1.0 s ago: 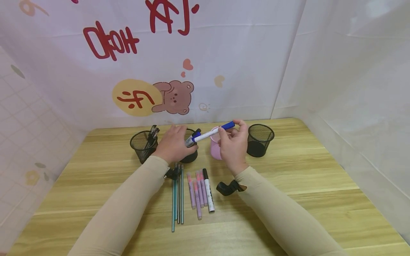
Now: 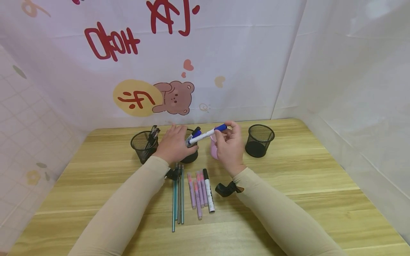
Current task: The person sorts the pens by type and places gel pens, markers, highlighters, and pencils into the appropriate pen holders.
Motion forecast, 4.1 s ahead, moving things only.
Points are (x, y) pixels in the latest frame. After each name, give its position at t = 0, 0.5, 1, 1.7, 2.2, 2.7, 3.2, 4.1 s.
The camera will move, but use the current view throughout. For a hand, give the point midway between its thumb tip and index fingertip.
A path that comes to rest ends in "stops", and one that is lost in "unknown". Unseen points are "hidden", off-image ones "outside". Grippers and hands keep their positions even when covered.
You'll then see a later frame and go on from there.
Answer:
white marker with blue cap: (208, 134) (205, 135) (201, 137) (194, 141) stops
right hand: (220, 127) (216, 128) (213, 130) (209, 134) (205, 137) (200, 141) (200, 142) (203, 169)

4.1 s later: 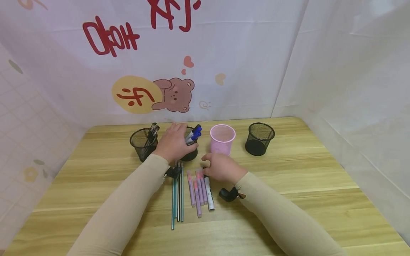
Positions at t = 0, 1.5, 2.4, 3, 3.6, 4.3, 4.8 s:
white marker with black cap: (208, 188) (211, 191) (211, 190) (211, 189) (211, 187) (209, 179) (205, 172)
right hand: (203, 167) (207, 178) (207, 178) (208, 178) (207, 174) (205, 164) (203, 155)

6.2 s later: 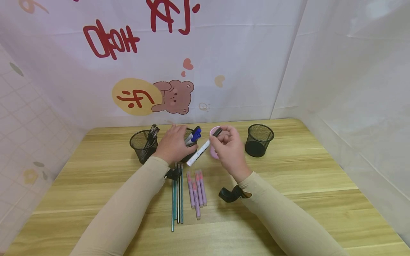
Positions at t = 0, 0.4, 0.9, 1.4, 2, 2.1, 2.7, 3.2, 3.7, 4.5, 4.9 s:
white marker with black cap: (204, 147) (208, 140) (210, 137) (212, 133) (215, 129) (214, 130) (207, 132) (199, 136) (191, 142) stops
right hand: (215, 133) (221, 128) (226, 126) (229, 125) (231, 123) (229, 124) (218, 124) (209, 128) (202, 133) (197, 138) (202, 135)

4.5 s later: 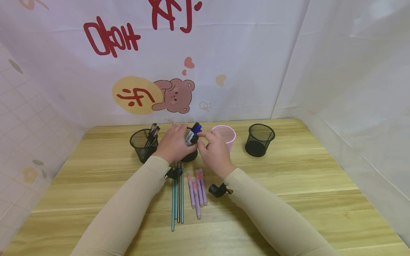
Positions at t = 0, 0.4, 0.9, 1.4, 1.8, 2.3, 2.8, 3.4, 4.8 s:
right hand: (198, 138) (204, 134) (211, 129) (214, 131) (216, 133) stops

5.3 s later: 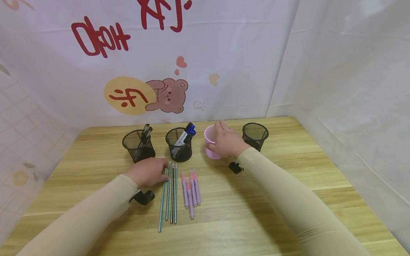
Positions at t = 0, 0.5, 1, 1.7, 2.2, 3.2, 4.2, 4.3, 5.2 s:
teal pencil with eraser: (163, 198) (155, 200) (153, 200) (152, 193) (158, 185) (180, 151) (180, 124) (182, 124) (195, 132)
left hand: (167, 176) (165, 175) (165, 175) (162, 167) (167, 157) (168, 126) (158, 114) (161, 115) (174, 121)

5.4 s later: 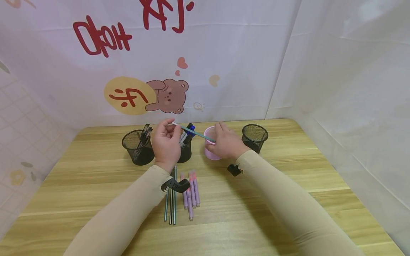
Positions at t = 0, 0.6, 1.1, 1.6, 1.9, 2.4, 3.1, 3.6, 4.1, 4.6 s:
teal pencil with eraser: (197, 134) (206, 137) (212, 141) stops
left hand: (177, 122) (183, 126) (185, 129) (179, 139) (175, 152) (169, 164) (171, 170) (169, 172) (166, 172) (165, 172)

